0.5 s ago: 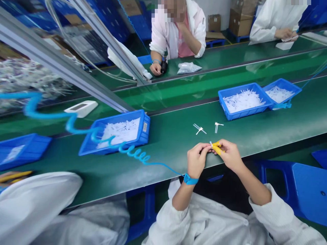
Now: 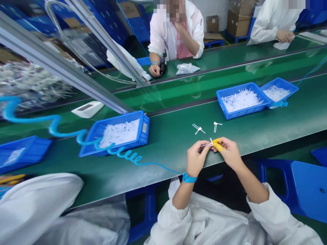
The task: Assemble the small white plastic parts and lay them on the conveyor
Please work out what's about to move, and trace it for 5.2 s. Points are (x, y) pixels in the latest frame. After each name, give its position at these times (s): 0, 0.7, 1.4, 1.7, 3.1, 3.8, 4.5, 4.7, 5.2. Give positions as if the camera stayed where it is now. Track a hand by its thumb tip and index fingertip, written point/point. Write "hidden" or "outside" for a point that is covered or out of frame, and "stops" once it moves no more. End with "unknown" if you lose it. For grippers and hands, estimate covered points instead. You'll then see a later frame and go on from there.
small white plastic tube assembly: (211, 143) (208, 143) (188, 115) (188, 113) (190, 115) stops
left hand: (211, 145)/(211, 144) (209, 144)/(208, 145) (190, 114)/(191, 115) (189, 114)/(191, 113) (191, 116)/(192, 114) stops
right hand: (213, 144)/(213, 145) (213, 144)/(212, 144) (231, 104)/(230, 104) (232, 104)/(232, 105) (193, 116)/(197, 111) (194, 119)/(194, 114) (191, 117)/(194, 114) (192, 116)/(195, 115) (192, 119)/(195, 119)

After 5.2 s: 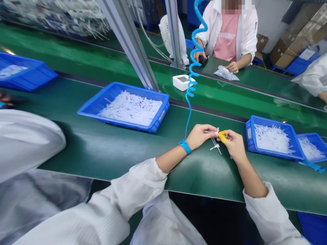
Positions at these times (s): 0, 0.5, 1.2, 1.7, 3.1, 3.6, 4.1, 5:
small white plastic tube assembly: (218, 133) (217, 133) (219, 133) (218, 134) (216, 138) (216, 136) (215, 140) (215, 140)
small white plastic tube assembly: (234, 155) (234, 155) (234, 155) (234, 155) (234, 155) (234, 155) (234, 155) (234, 148)
left hand: (220, 135)/(218, 132) (220, 135)/(218, 131) (220, 133)/(219, 129) (220, 135)/(219, 131) (219, 135)/(220, 133) (217, 132)/(220, 133) (209, 136)/(220, 135) (208, 136)/(220, 134)
right hand: (217, 136)/(219, 136) (218, 136)/(218, 135) (221, 134)/(222, 132) (220, 135)/(220, 134) (217, 136)/(219, 138) (229, 131)/(228, 132) (235, 139)/(232, 142) (237, 148)/(229, 145)

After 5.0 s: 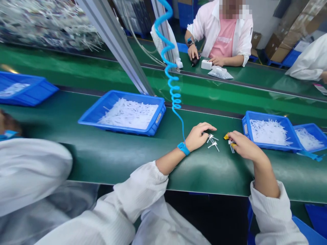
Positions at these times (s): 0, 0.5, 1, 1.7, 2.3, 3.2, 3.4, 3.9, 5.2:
small white plastic tube assembly: (231, 144) (226, 134) (220, 138) (218, 138) (220, 139) (217, 133) stops
left hand: (204, 135)/(216, 132) (213, 136)/(221, 132) (218, 139)/(219, 137) (220, 140)/(218, 137) (222, 140)/(220, 140) (218, 135)/(216, 133) (219, 136)/(215, 135) (219, 138)/(216, 137) (218, 136)/(216, 130)
right hand: (235, 145)/(227, 142) (225, 135)/(226, 131) (220, 136)/(221, 135) (252, 130)/(251, 128) (255, 130)/(250, 129) (220, 135)/(225, 132) (219, 136)/(223, 134) (217, 138)/(222, 137) (218, 138)/(217, 134)

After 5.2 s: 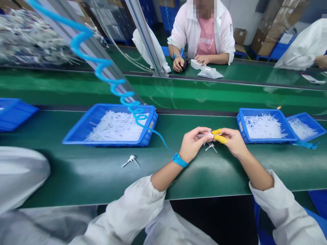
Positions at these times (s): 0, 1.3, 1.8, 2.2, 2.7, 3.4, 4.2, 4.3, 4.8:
small white plastic tube assembly: (131, 159) (131, 159) (131, 159) (131, 159) (147, 157) (218, 137) (212, 130) stops
left hand: (213, 137)/(211, 132) (213, 135)/(212, 131) (203, 127)/(207, 127) (161, 156)/(169, 150) (147, 158)/(154, 152) (222, 139)/(216, 135) (215, 133)/(214, 130) stops
right hand: (214, 139)/(213, 135) (214, 135)/(214, 132) (216, 136)/(214, 135) (247, 121)/(246, 117) (249, 125)/(248, 125) (255, 122)/(252, 119) (218, 133)/(216, 130) (218, 134)/(217, 132) (218, 134)/(221, 126)

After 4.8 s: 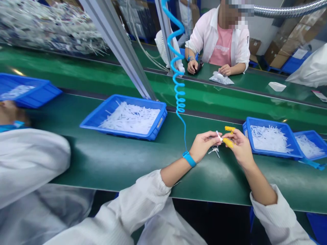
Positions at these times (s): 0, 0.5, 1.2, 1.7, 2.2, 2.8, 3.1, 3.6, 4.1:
small white plastic tube assembly: (219, 137) (220, 138) (220, 140) (220, 141) (221, 138) (220, 139) (219, 136) (220, 137) (226, 134)
left hand: (222, 139)/(221, 137) (222, 141)/(221, 139) (222, 142)/(223, 140) (222, 142)/(223, 140) (221, 140)/(222, 137) (221, 141)/(221, 139) (221, 139)/(220, 136) (221, 139)/(220, 138) (191, 119)/(192, 110)
right hand: (223, 140)/(227, 132) (222, 141)/(226, 135) (222, 143)/(227, 139) (222, 144)/(229, 142) (223, 142)/(226, 137) (222, 143)/(222, 143) (222, 141)/(221, 138) (221, 141)/(221, 140) (230, 135)/(230, 134)

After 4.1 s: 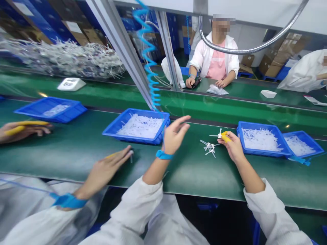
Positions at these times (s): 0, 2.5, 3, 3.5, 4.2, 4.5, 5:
small white plastic tube assembly: (219, 135) hidden (214, 140) (214, 140) (215, 139) (215, 141) (218, 139)

